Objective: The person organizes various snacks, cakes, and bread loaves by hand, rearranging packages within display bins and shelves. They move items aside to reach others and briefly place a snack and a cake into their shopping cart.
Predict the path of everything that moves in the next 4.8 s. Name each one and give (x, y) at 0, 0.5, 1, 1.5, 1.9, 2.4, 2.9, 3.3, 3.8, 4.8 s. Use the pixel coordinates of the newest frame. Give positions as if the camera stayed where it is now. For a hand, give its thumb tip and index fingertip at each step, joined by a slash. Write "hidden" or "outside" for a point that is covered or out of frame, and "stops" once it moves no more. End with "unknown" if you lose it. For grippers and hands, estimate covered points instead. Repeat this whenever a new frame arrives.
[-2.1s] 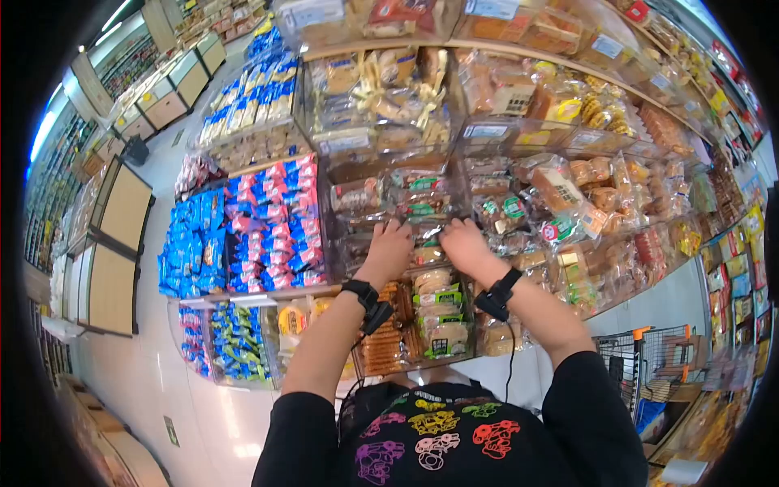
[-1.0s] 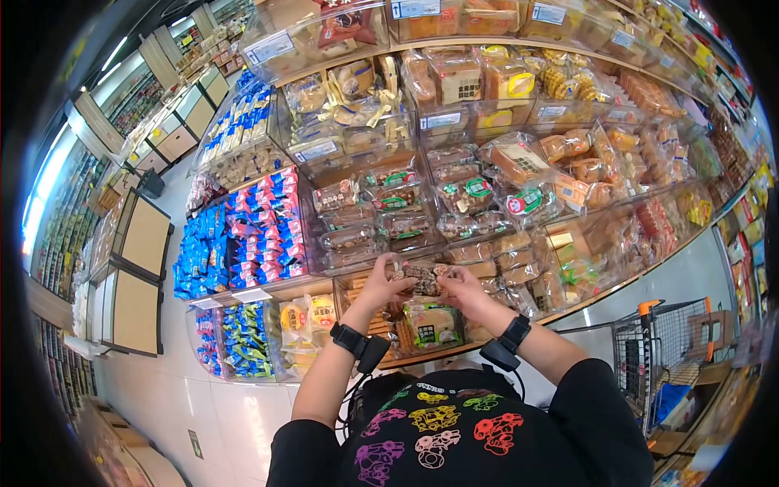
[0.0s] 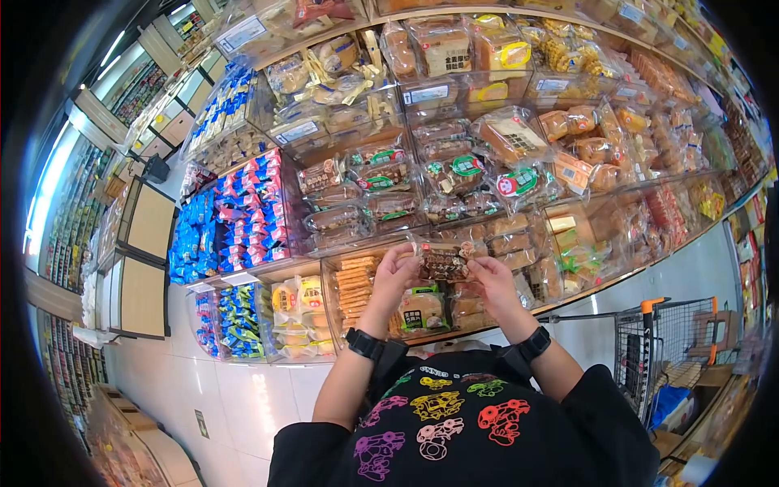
small brown cake in clear wrapper: (443, 262) (452, 276) (450, 286) (453, 294) (408, 264) (366, 209) (374, 218) (378, 220) (369, 224) hidden
left hand: (416, 258)/(413, 246) (423, 270)/(423, 271) (427, 280)/(431, 282) (423, 283)/(427, 287) (376, 266)/(378, 266) (359, 213)/(358, 212) (367, 234)/(361, 202) (368, 233)/(370, 214) (366, 243)/(366, 219) (457, 208)/(456, 185)
right hand: (471, 261)/(469, 262) (476, 276)/(471, 269) (479, 283)/(485, 283) (481, 293)/(489, 297) (473, 241)/(476, 228) (381, 229)/(360, 192) (391, 224)/(381, 211) (392, 217)/(388, 211) (379, 228)/(376, 221) (522, 156)/(543, 112)

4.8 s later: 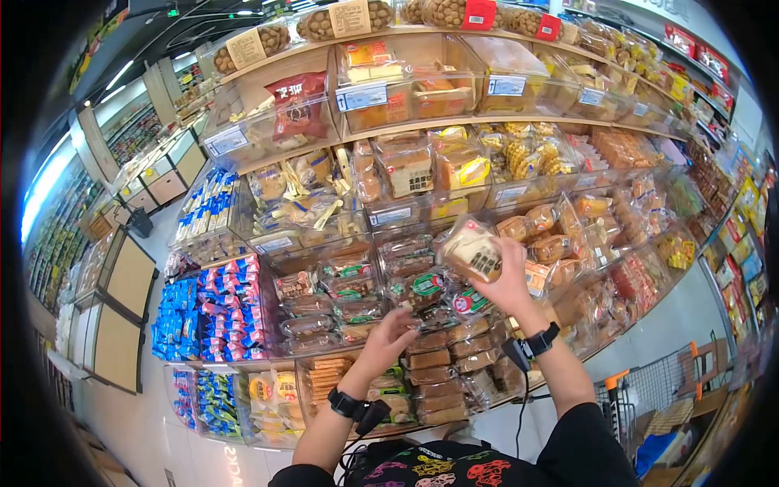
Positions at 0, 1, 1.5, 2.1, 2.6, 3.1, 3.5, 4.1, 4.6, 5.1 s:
wrapped sliced bread loaf: (472, 252) (410, 166) (403, 175) (407, 177) (414, 170) stops
wrapped sliced bread loaf: (366, 174) (366, 174) (363, 167) (336, 177) (352, 171) (370, 168) (373, 167) (368, 170) (369, 173) (368, 180)
left hand: (413, 332)/(413, 310) (390, 182)/(378, 162) (371, 180)/(348, 164) (302, 174)/(298, 181) (309, 164)/(310, 165) (350, 171)/(362, 188) (356, 173)/(356, 169) (370, 193)/(356, 143) (361, 192)/(359, 153) (366, 195)/(358, 158)
right hand: (474, 279)/(494, 237) (434, 177)/(431, 155) (423, 175)/(420, 156) (400, 191)/(387, 163) (374, 167)/(366, 148) (362, 179)/(371, 152) (365, 178)/(374, 155) (379, 184)/(367, 156) (377, 188)/(361, 144) (378, 196)/(360, 155)

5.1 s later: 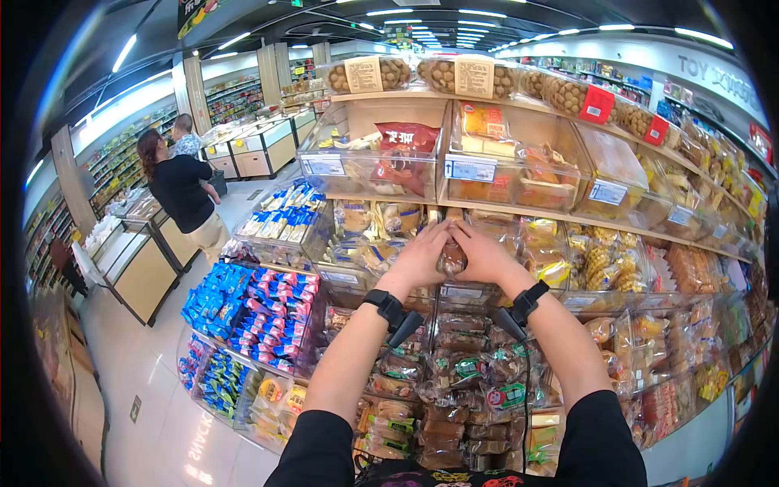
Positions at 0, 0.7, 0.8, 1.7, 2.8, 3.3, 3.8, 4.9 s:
left hand: (445, 268)/(449, 231) (454, 281)/(454, 241) (447, 282)/(455, 238) unknown
right hand: (456, 273)/(452, 228) (454, 276)/(458, 235) (456, 280)/(464, 244) unknown

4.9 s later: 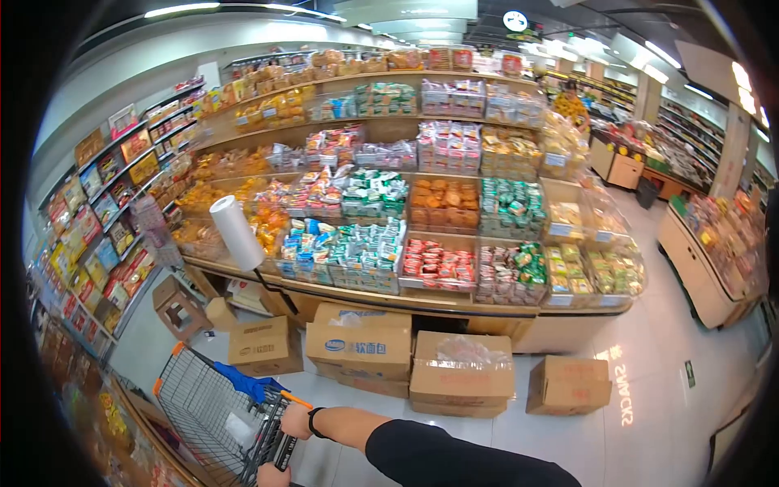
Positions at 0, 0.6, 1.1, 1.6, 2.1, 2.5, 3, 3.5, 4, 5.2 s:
shopping cart with orange corners: (219, 412) (220, 416) (213, 415) (215, 415) (219, 434) (223, 463) (216, 486) stops
left hand: (291, 468)/(279, 472) (289, 476)/(280, 477) (292, 484)/outside (281, 476)/(273, 474) (293, 486)/(283, 486) outside unknown
right hand: (303, 432)/(301, 431) (308, 444)/(304, 439) (308, 450)/(311, 446) (291, 444)/(292, 443) (299, 451)/(297, 450) (296, 456)/(288, 444) unknown

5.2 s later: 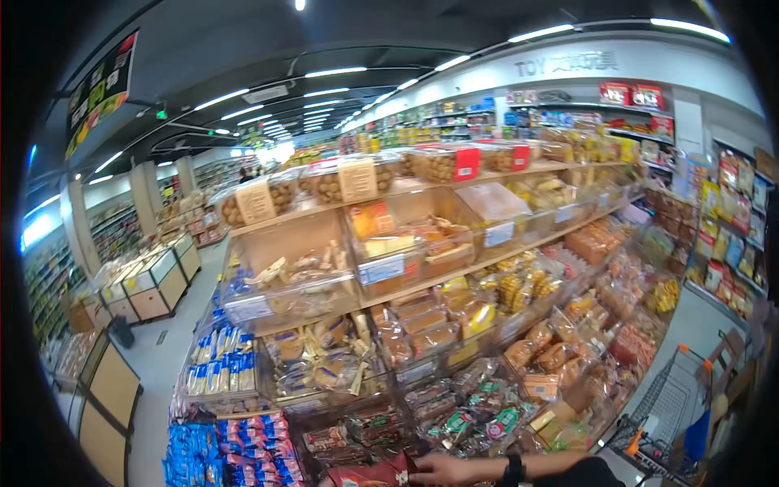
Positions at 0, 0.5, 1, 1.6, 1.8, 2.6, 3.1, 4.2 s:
dark red snack bag: (371, 475) hidden hidden hidden hidden hidden hidden outside
shopping cart with orange corners: (669, 414) (669, 414) (669, 414) (686, 417) (686, 422) (675, 425) (671, 408) (671, 408)

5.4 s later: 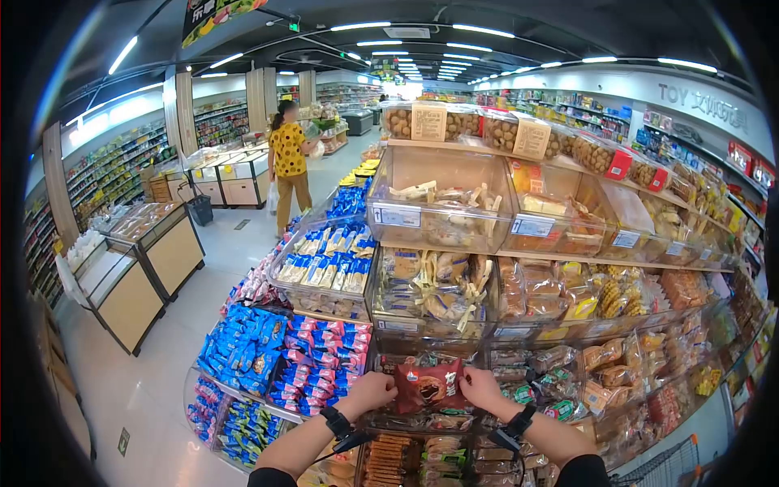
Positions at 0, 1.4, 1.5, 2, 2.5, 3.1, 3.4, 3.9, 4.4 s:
round cake in cream-edged wrapper: (453, 209) (447, 199) (448, 200) (439, 211) (446, 215) (454, 228) stops
left hand: (396, 391)/(389, 391) (418, 212)/(418, 209) (418, 212)/(420, 208) (416, 202)/(415, 204) stops
right hand: (459, 380)/(464, 379) (466, 206)/(463, 204) (463, 197)/(464, 195) (448, 230)/(427, 215) (455, 237)/(431, 214) (461, 201)/(458, 200) (459, 230)/(436, 218) (450, 207)/(448, 208) (461, 201)/(443, 195)

